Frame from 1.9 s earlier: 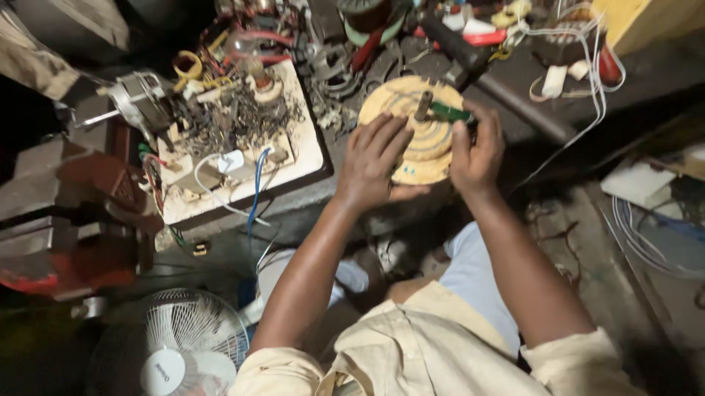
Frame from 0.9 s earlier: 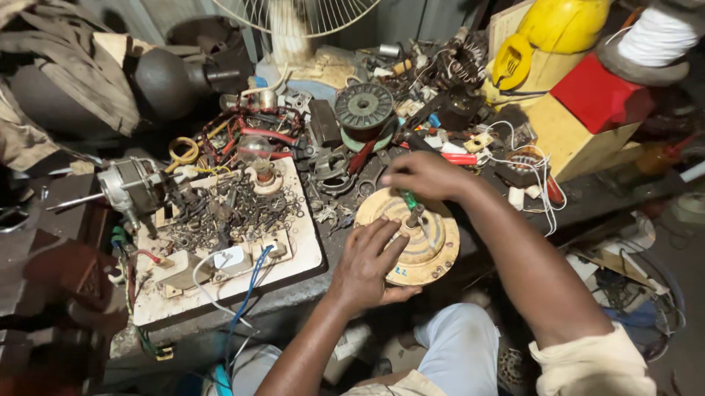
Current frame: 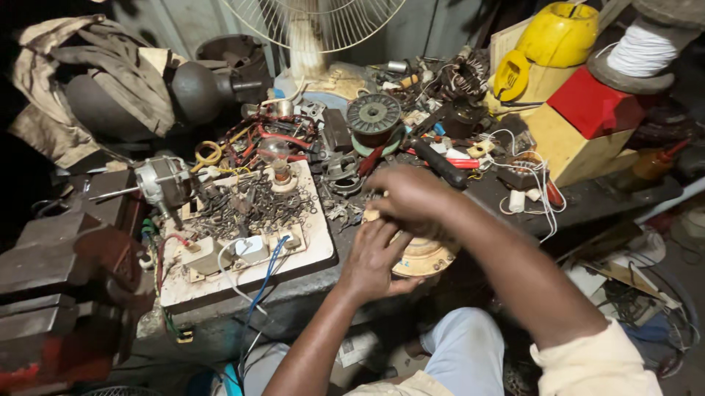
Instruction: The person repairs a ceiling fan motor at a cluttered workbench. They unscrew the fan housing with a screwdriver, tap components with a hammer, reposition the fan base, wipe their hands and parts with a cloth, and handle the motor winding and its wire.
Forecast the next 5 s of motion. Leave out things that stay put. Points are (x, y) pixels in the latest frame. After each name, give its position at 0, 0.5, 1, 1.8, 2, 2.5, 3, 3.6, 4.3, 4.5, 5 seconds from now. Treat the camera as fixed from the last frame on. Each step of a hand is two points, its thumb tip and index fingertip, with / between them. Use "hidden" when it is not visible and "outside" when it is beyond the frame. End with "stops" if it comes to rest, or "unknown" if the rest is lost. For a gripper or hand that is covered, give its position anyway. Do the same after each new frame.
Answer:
round cream ceiling fan motor housing: (412, 233) (411, 229) (414, 227) (407, 232) (400, 235) (368, 247) (368, 238) (402, 220) (396, 236) (391, 236) (389, 238)
green-handled screwdriver: (406, 211) (401, 200) (400, 196) (430, 215) (428, 221) (386, 231) (393, 219) (423, 209) (403, 232) (388, 216) (413, 216)
left hand: (417, 280)/(407, 235) (416, 278)/(406, 229) (419, 275)/(408, 224) (416, 283)/(408, 232) (412, 290)/(405, 239) (385, 300)/(376, 250) (381, 288)/(375, 235) (390, 269)/(400, 227) (382, 283)/(386, 240) (378, 286)/(378, 252) (373, 287)/(384, 242)
right hand: (375, 206)/(373, 190) (412, 180)/(406, 183) (386, 200)/(374, 188) (443, 196)/(452, 194) (441, 203)/(443, 205) (395, 198)/(392, 203) (401, 187)/(398, 194) (434, 198)/(436, 201) (408, 279)/(403, 249) (376, 266)/(365, 233) (415, 192)/(418, 198)

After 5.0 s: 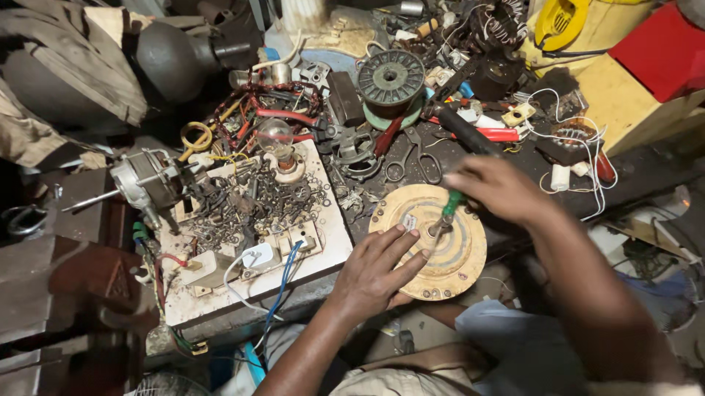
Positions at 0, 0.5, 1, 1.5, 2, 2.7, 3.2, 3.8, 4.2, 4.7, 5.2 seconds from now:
round cream ceiling fan motor housing: (428, 243) (423, 240) (428, 244) (423, 243) (431, 247) (460, 251) (449, 248) (450, 249) (446, 246) (444, 253) (444, 255)
green-handled screwdriver: (449, 209) (408, 243) (444, 213) (397, 246) (453, 214) (456, 251) (462, 233) stops
hammer with black grip: (463, 130) (463, 130) (463, 130) (463, 130) (463, 130) (463, 130) (463, 130) (461, 125) (527, 120) (536, 219) (545, 220)
left hand: (411, 297)/(425, 251) (407, 300)/(415, 261) (408, 298)/(426, 253) (408, 300)/(420, 263) (410, 300)/(427, 255) (462, 265)/(428, 213) (460, 249)/(460, 223) (457, 244)/(459, 225) (456, 238)/(461, 219) (463, 247)/(467, 231) (466, 250)/(466, 228)
right hand: (452, 183)/(454, 188) (409, 265)/(418, 253) (453, 187)/(450, 192) (402, 260)/(415, 247) (476, 196)/(472, 205) (458, 283)/(475, 268) (458, 290)/(473, 276) (475, 158)/(489, 135) (553, 149)/(547, 126) (550, 285)/(555, 225) (555, 284)/(559, 228)

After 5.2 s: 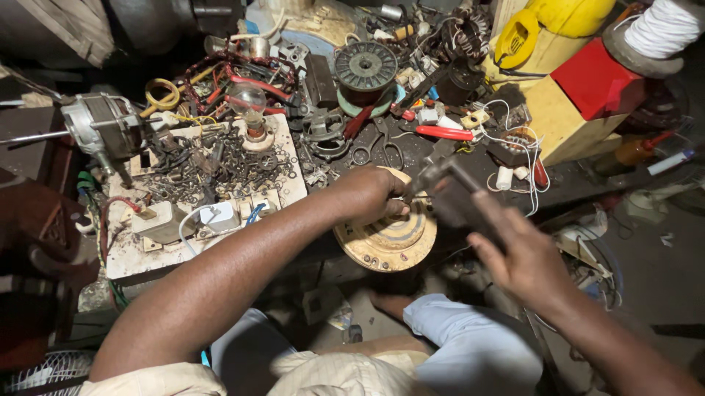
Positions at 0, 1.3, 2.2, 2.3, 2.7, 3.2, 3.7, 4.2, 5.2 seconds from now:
green-handled screwdriver: (403, 198) hidden (388, 199) (390, 208) (386, 198) (381, 188) hidden hidden (383, 188)
hammer with black grip: (474, 196) (504, 221) (447, 149) stops
left hand: (406, 216)/(408, 200) (408, 208)/(397, 184) (356, 243)/(379, 213) (357, 254)/(381, 234) (437, 229)/(447, 218) (378, 172)/(359, 173) (437, 251)/(435, 240) (427, 175)/(429, 170) (375, 181)/(369, 171)
right hand: (473, 244)/(480, 193) (492, 249)/(516, 208) (410, 232)/(419, 204) (406, 243)/(418, 204) (399, 251)/(404, 219) (415, 237)/(425, 204) (407, 242)/(417, 212) (418, 239)/(427, 208) (386, 261)/(407, 203)

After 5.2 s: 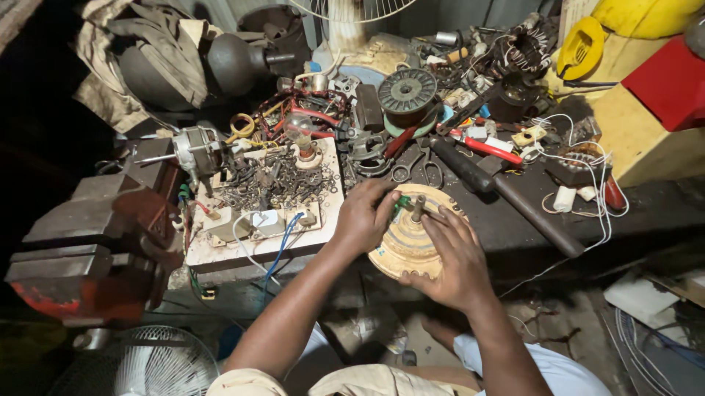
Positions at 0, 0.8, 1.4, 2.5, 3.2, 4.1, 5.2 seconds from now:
green-handled screwdriver: (405, 202) (418, 226) hidden (417, 218) hidden (431, 197) (397, 190)
hammer with black grip: (457, 163) (457, 163) (457, 163) (457, 163) (457, 163) (457, 163) (438, 163)
left hand: (397, 195)/(393, 185) (387, 261)/(400, 233) (470, 209)/(473, 196) (403, 255)/(407, 229) (485, 226)/(479, 221) (425, 202)/(442, 189) (410, 224)/(410, 190)
right hand: (403, 274)/(426, 218) (415, 276)/(430, 237) (422, 269)/(441, 239) (420, 265)/(433, 231) (423, 268)/(427, 250) (418, 266)/(431, 233) (445, 174)/(456, 152)

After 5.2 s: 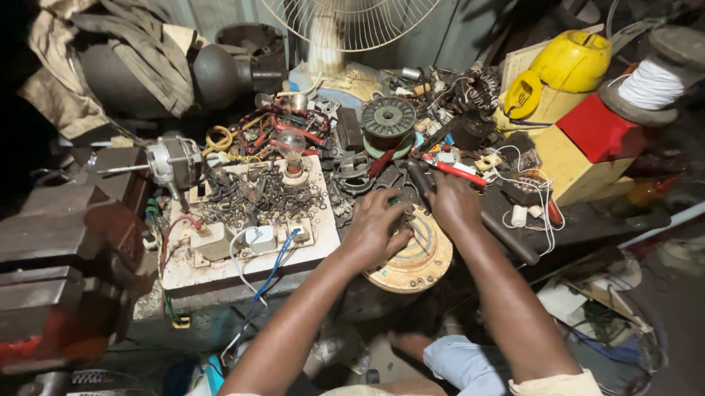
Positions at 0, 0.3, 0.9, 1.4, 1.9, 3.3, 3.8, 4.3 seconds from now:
green-handled screwdriver: (395, 206) (402, 208) (419, 220) (419, 221) (417, 221) (418, 229) (440, 234) (417, 221)
hammer with black grip: (422, 183) (422, 185) (504, 194) (476, 226) (475, 222) (442, 203) stops
left hand: (408, 236)/(408, 206) (412, 238)/(416, 206) (420, 238)/(422, 198) (420, 241)/(419, 201) (417, 243)/(418, 201) (418, 259)/(408, 223) (454, 281)/(457, 272) (425, 203)/(423, 194)
right hand: (427, 193)/(436, 173) (422, 207)/(432, 177) (499, 219)/(507, 185) (483, 259)/(485, 213) (481, 254)/(482, 209) (425, 274)/(431, 242) (427, 276)/(439, 243) (434, 273)/(439, 244)

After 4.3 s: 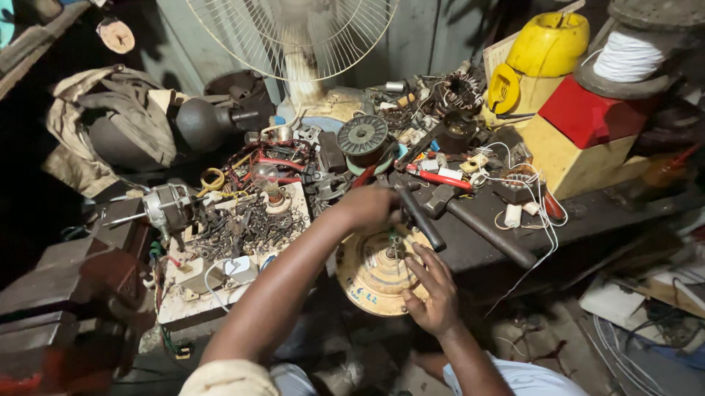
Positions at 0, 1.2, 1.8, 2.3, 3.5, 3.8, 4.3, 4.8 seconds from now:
green-handled screwdriver: (393, 235) (380, 245) (380, 244) (377, 244) (375, 246) (375, 246) (378, 245) (393, 254)
left hand: (397, 216)/(397, 207) (365, 253)/(368, 238) (367, 253)/(368, 238) (365, 254)/(366, 238) (363, 255)/(363, 239) (363, 254)/(363, 239) (367, 256)/(365, 237) (386, 298)/(398, 270)

